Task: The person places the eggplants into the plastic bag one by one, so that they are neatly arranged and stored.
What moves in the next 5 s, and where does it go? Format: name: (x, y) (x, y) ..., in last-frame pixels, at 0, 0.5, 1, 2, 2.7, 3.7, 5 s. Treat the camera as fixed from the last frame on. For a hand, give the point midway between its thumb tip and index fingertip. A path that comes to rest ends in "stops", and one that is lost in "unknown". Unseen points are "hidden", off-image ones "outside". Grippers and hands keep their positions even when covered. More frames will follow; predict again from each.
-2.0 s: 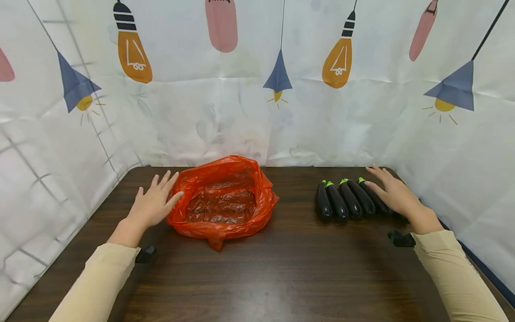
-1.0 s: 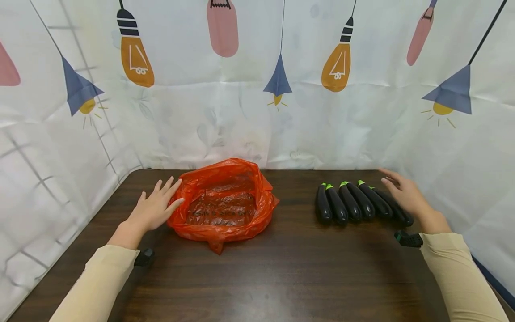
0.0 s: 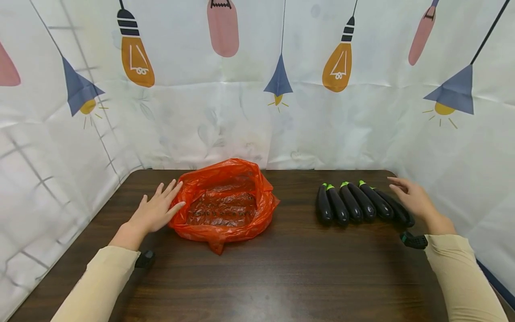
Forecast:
dark purple eggplant: (396, 207) (396, 207) (396, 207) (395, 207) (396, 203) (400, 197) (379, 186)
right hand: (385, 182) (387, 188) (388, 195) (389, 198) (392, 195) (396, 189) (374, 179)

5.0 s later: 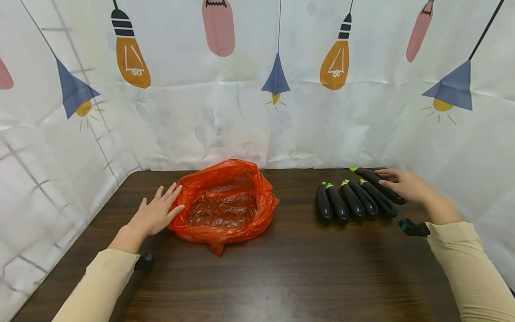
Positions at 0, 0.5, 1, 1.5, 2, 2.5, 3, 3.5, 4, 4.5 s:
dark purple eggplant: (379, 184) (366, 182) (354, 180) (339, 181) (319, 185) (302, 185) (282, 188) (256, 194) (234, 200) hidden
right hand: (373, 176) (360, 175) (348, 174) (333, 177) (314, 182) (295, 182) (275, 186) (250, 192) (228, 199) unknown

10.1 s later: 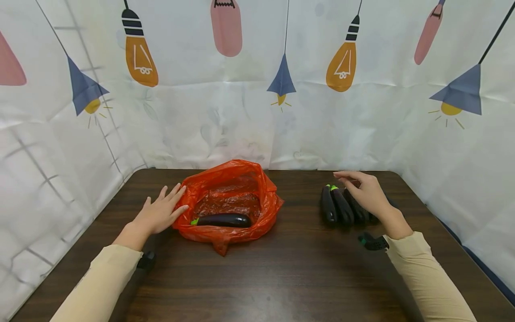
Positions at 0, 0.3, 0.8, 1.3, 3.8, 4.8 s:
dark purple eggplant: (384, 203) (384, 203) (384, 203) (384, 203) (384, 202) (393, 195)
right hand: (332, 179) (344, 177) (361, 179) (371, 184) (378, 195) (386, 188)

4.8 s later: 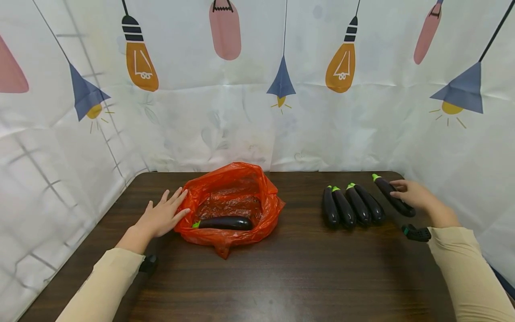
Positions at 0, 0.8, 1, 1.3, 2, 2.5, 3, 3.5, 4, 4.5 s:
dark purple eggplant: (394, 196) (379, 189) (371, 187) (358, 185) (325, 187) (296, 191) (275, 192) (258, 195) (235, 197) (227, 200)
right hand: (387, 188) (370, 182) (362, 181) (348, 181) (316, 183) (287, 189) (266, 191) (250, 195) (229, 199) (219, 202)

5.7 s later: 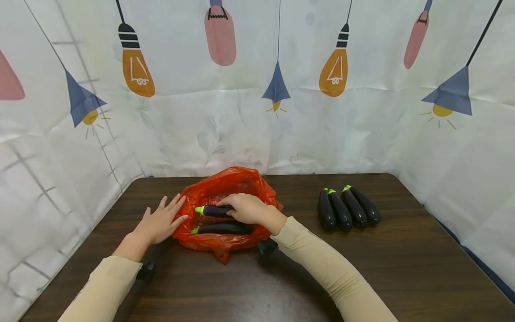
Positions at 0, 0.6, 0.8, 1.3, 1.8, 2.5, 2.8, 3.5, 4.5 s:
right hand: (212, 211) (212, 213) (211, 212) (213, 214) (212, 214) (213, 210) (215, 208) (234, 202) (298, 190)

